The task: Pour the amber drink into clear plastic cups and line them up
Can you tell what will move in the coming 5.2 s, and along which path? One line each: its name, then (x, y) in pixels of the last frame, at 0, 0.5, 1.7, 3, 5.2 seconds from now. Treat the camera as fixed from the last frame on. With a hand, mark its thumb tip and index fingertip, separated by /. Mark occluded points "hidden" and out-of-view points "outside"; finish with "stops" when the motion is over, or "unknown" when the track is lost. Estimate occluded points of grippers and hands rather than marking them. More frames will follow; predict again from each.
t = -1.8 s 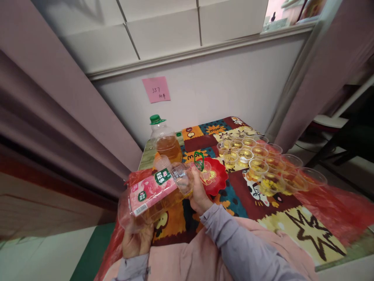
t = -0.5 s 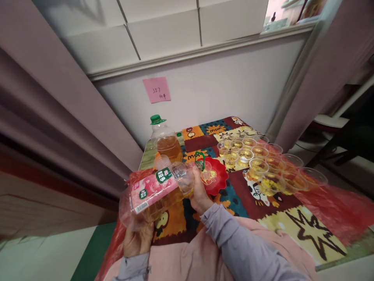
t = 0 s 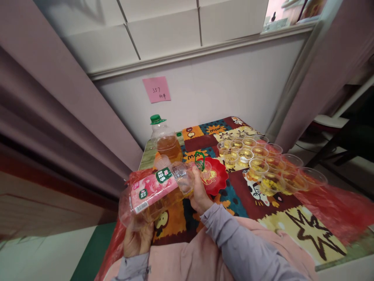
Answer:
right hand: (193, 164)/(178, 169) (193, 164)/(178, 168) (193, 165)/(178, 168) (193, 165)/(178, 169) (179, 176)/(178, 174)

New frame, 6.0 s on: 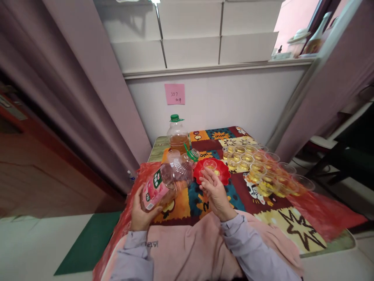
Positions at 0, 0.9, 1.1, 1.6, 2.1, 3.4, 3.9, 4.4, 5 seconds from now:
clear plastic cup: (210, 167) (209, 169) (210, 168) (211, 167) (243, 167) (243, 170) stops
right hand: (202, 181)/(206, 169) (211, 166)/(216, 154) (207, 169)/(211, 155) (210, 164)/(213, 151) (242, 172)/(243, 156) (179, 161)/(176, 158) unknown

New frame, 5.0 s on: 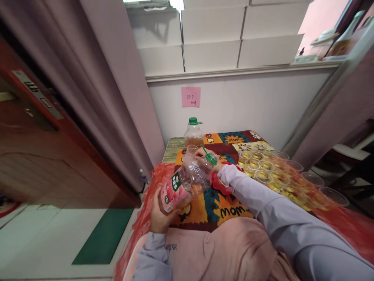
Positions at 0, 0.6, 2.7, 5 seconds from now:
large plastic bottle with pink label: (183, 183) (183, 180) (192, 182) (188, 183)
clear plastic cup: (193, 152) (228, 172) (233, 173) (233, 173)
left hand: (179, 208)/(162, 187) (180, 205)/(162, 186) (171, 188)/(168, 181) (169, 192)/(166, 179)
right hand: (195, 157)/(195, 158) (232, 175)/(230, 177) (217, 169)/(212, 164) (220, 167)/(209, 170)

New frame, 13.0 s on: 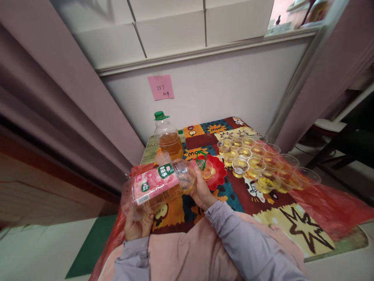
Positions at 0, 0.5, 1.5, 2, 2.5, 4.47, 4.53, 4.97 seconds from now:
left hand: (135, 202)/(137, 190) (137, 203)/(138, 190) (133, 200)/(140, 190) (132, 206)/(134, 192) (141, 209)/(131, 195) (154, 214)/(133, 197) stops
right hand: (194, 164)/(182, 168) (194, 163)/(181, 168) (189, 169)/(185, 169) (185, 177)/(185, 167) (182, 184)/(182, 171) (163, 155)/(158, 150) unknown

